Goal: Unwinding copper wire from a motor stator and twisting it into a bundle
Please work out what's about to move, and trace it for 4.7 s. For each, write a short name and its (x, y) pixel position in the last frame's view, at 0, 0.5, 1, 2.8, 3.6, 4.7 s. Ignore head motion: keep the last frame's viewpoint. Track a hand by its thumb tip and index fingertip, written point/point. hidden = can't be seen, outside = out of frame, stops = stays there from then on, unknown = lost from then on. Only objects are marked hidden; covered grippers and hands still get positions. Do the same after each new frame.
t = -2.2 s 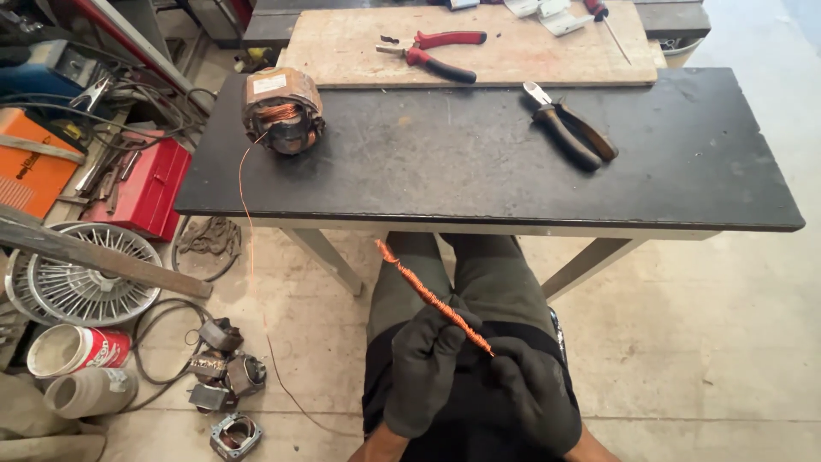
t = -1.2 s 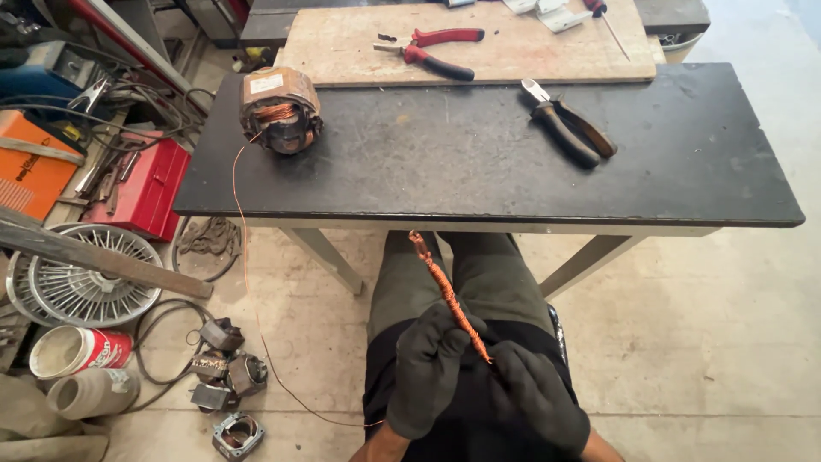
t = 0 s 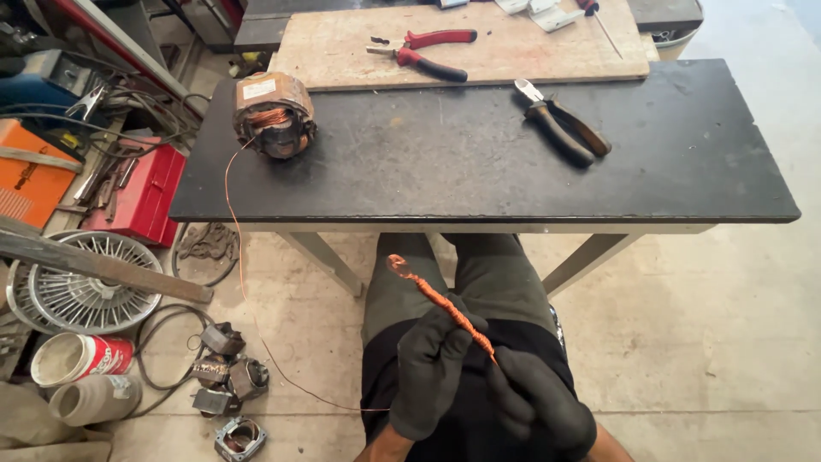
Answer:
right hand: (501, 356)/(505, 383) (502, 363)/(505, 391) (495, 383)/(491, 354) (517, 381)/(502, 359) (501, 376)/(511, 349) (511, 361)/(500, 369)

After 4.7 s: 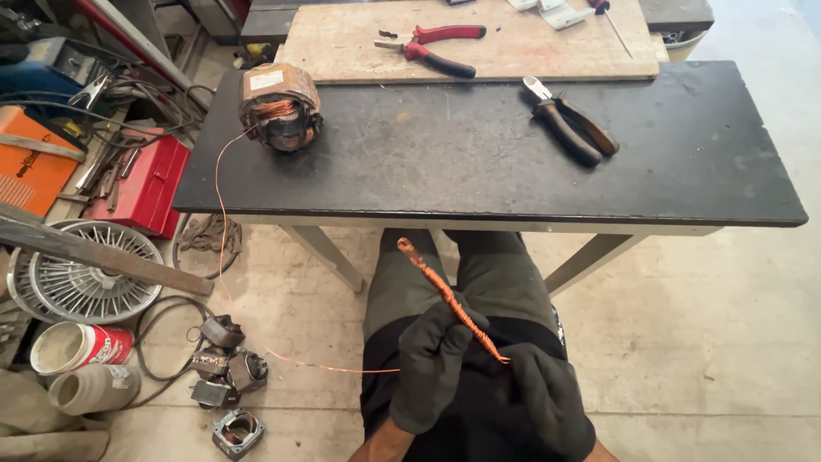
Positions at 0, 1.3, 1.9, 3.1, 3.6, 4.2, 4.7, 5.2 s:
right hand: (514, 359)/(503, 367) (500, 378)/(498, 346) (511, 369)/(498, 352) (513, 359)/(553, 403) (516, 366)/(503, 361) (505, 373)/(504, 345) (506, 351)/(523, 384) (505, 356)/(505, 394)

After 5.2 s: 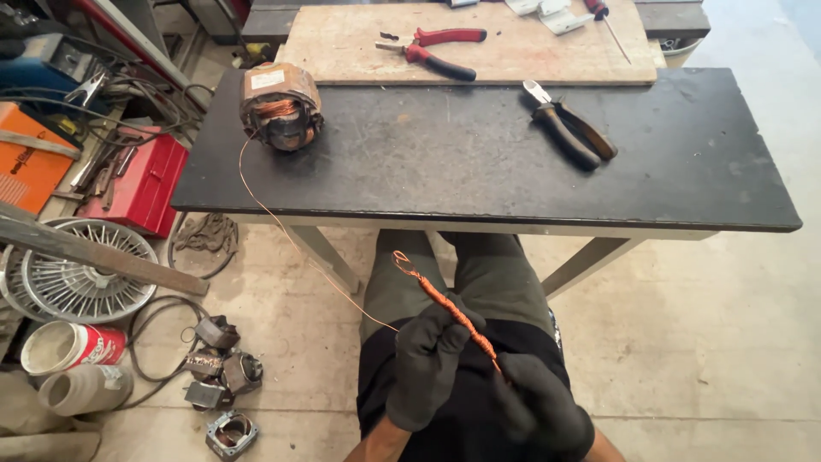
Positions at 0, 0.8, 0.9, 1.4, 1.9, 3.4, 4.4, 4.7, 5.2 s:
twisted copper wire bundle: (450, 308) (454, 304) (451, 305) (445, 297) (426, 302) (413, 298) (409, 293) (416, 295) (417, 294)
left hand: (466, 320)/(479, 327) (466, 322)/(478, 325) (464, 322)/(477, 324) (451, 312)/(465, 314) (440, 308)/(454, 311) (421, 304)/(431, 309) (421, 305)/(436, 305) (422, 306)/(435, 311) (430, 307)/(445, 310)
right hand: (502, 358)/(502, 395) (507, 353)/(507, 386) (500, 369)/(512, 385) (486, 372)/(486, 345) (485, 345)/(500, 382) (461, 346)/(484, 371) (473, 338)/(451, 337) (479, 352)/(466, 339) (474, 356)/(471, 362)

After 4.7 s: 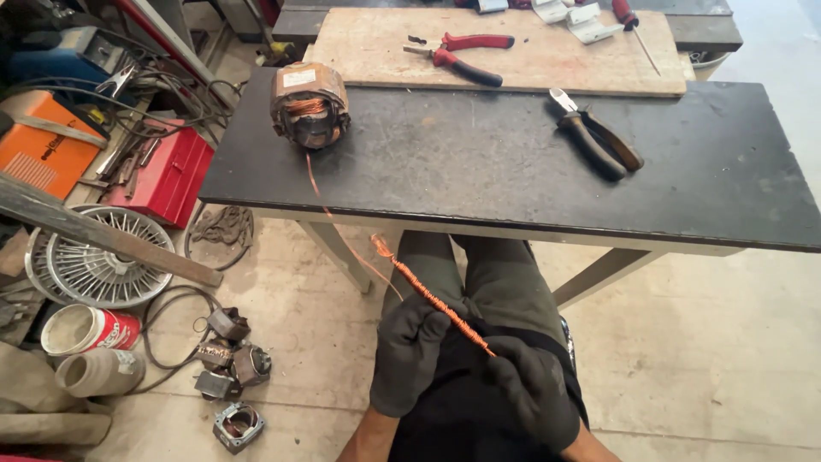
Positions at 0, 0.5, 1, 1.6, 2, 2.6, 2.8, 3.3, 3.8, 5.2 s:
twisted copper wire bundle: (436, 302) (437, 301) (446, 307) (436, 302) (445, 301) (500, 327) (474, 348) (459, 337) (452, 337) (438, 309)
left hand: (443, 313)/(454, 319) (451, 314)/(465, 318) (454, 323)/(467, 323) (450, 313)/(463, 315) (453, 314)/(459, 317) (390, 284)/(383, 260) (362, 174)/(319, 151) (336, 149)/(334, 144) (324, 157)/(327, 159) (313, 130)/(300, 142)
right hand: (496, 361)/(484, 348) (491, 366)/(488, 371) (496, 360)/(526, 394) (519, 367)/(494, 361) (486, 346)/(487, 358) (484, 338)/(465, 321) (465, 358)/(447, 339) (455, 350)/(437, 331) (445, 347)/(427, 341) (428, 325)/(412, 316)

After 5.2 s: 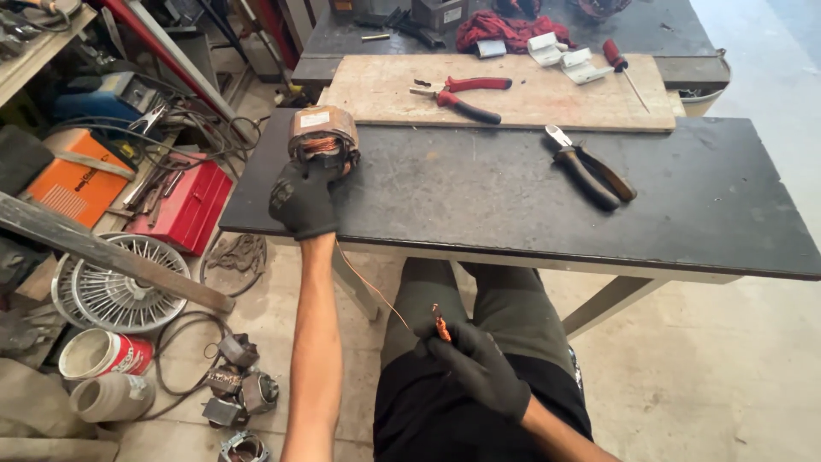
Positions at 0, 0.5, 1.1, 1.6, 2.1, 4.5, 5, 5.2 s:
twisted copper wire bundle: (443, 329) (454, 329) (459, 330) (461, 331) (476, 338) (608, 423) (589, 414) (610, 414)
left hand: (329, 162)/(317, 173) (308, 93)/(317, 91) (315, 107)/(323, 95) (319, 102)/(330, 104) (307, 105)/(308, 112) (305, 194)/(307, 184) (323, 192)/(329, 230) (329, 222)/(332, 237)
right hand: (433, 343)/(417, 335) (441, 339)/(427, 337) (447, 341)/(433, 332) (448, 339)/(435, 334) (461, 347)/(452, 347) (584, 446)/(566, 445) (555, 424)/(540, 434) (577, 417)/(559, 423)

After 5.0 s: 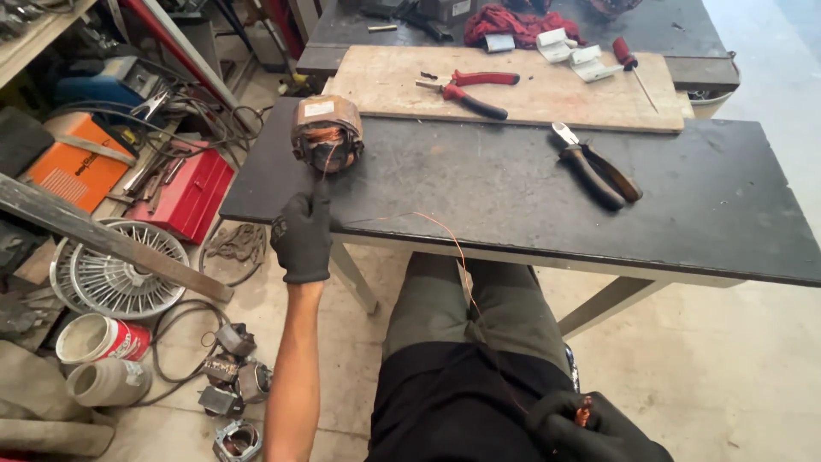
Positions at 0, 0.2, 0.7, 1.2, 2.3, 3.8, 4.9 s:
twisted copper wire bundle: (582, 415) (604, 415) (566, 402) (522, 356) (464, 372) (478, 369) (475, 360)
left hand: (323, 182)/(327, 221) (327, 213)/(330, 228) (456, 386)/(475, 346) (499, 419)/(480, 350) (490, 380)/(516, 358) (487, 379)/(505, 389) (474, 373)/(505, 365)
right hand: (549, 423)/(533, 433) (571, 417)/(552, 422) (539, 403)/(521, 415) (514, 372)/(501, 343) (544, 399)/(557, 365) (529, 431)/(523, 404) (521, 418)/(522, 389)

